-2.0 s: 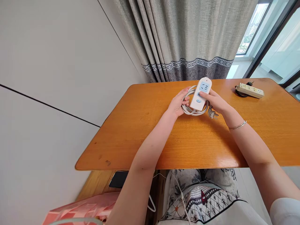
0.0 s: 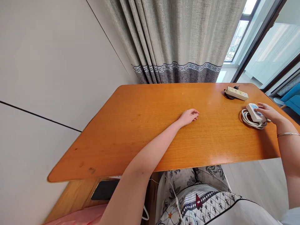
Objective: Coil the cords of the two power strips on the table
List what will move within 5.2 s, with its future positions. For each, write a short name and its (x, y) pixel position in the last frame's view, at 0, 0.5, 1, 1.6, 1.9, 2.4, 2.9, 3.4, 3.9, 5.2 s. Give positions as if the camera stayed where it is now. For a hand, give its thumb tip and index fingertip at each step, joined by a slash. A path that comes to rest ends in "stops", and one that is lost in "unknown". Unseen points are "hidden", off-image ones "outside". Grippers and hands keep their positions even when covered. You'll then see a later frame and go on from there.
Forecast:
white power strip with blue sockets and white cord: (254, 113) (254, 113) (235, 114) (206, 116) (206, 116) (207, 116) stops
left hand: (198, 115)/(199, 115) (198, 115)/(198, 115) (201, 117)/(202, 113) (209, 133)/(211, 120) (208, 134)/(212, 120) (209, 134)/(212, 120) (208, 135)/(212, 122) (207, 133)/(212, 122) (206, 133)/(212, 122) (209, 130)/(212, 121)

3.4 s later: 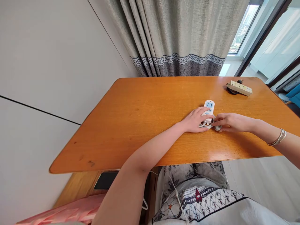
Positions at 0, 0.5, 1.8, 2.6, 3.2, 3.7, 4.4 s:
left hand: (207, 129)/(212, 118) (205, 129)/(212, 118) (209, 127)/(212, 117) (207, 128)/(212, 115) (207, 128)/(210, 111) (206, 129)/(210, 111) (200, 106)/(198, 113)
right hand: (219, 129)/(211, 127) (223, 126)/(217, 129) (218, 130)/(217, 127) (213, 128)/(214, 128) (212, 129)/(213, 127) (212, 129)/(213, 128) (202, 131)/(203, 118)

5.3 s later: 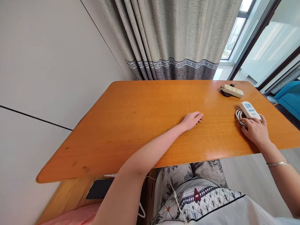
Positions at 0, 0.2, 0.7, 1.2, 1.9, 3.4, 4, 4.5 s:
left hand: (202, 115)/(203, 119) (202, 115)/(202, 118) (184, 116)/(184, 111) (184, 118)/(183, 112) stops
right hand: (243, 124)/(241, 121) (233, 124)/(232, 122) (190, 121)/(188, 114) stops

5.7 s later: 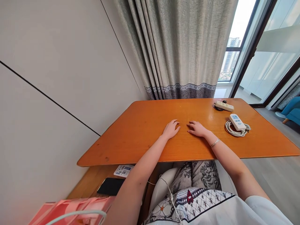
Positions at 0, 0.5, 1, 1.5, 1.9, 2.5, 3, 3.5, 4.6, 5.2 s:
white power strip with blue sockets and white cord: (237, 123) (237, 123) (237, 123) (237, 123) (237, 123) (237, 123) (237, 123) hidden (260, 119) (247, 120)
left hand: (179, 127)/(179, 124) (179, 127)/(179, 124) (179, 127)/(179, 124) (179, 127)/(180, 124) (179, 127)/(180, 124) (180, 127)/(180, 124) (180, 127)/(181, 124) (181, 125)/(182, 122) (128, 117)/(126, 118) (127, 121)/(124, 119)
right hand: (188, 131)/(186, 125) (188, 131)/(187, 125) (188, 131)/(187, 125) (189, 131)/(187, 126) (189, 130)/(187, 126) (189, 131)/(188, 126) (222, 121)/(229, 114) unknown

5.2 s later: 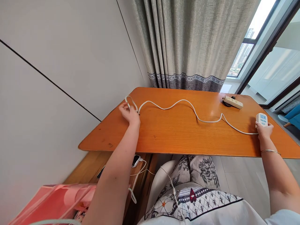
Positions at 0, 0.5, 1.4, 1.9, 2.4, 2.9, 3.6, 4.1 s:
cream power strip with black cord: (233, 103) (233, 103) (233, 103) (233, 103) (229, 100) (221, 95) (233, 84) (261, 111)
left hand: (130, 108)/(127, 105) (133, 108)/(128, 105) (168, 118)/(168, 116) (167, 119)/(168, 117) (167, 119)/(168, 118) (170, 119)/(172, 117) (176, 109)/(173, 100) (160, 102)/(160, 103)

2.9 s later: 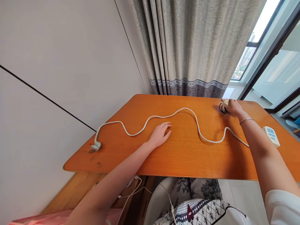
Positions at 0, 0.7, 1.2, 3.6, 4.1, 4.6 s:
cream power strip with black cord: (226, 103) (242, 94) (277, 126) (270, 128) stops
left hand: (170, 131)/(172, 128) (176, 119)/(173, 109) (159, 113)/(160, 113) (174, 125)/(176, 123) stops
right hand: (226, 108)/(228, 101) (233, 101)/(242, 86) (265, 125)/(261, 119) unknown

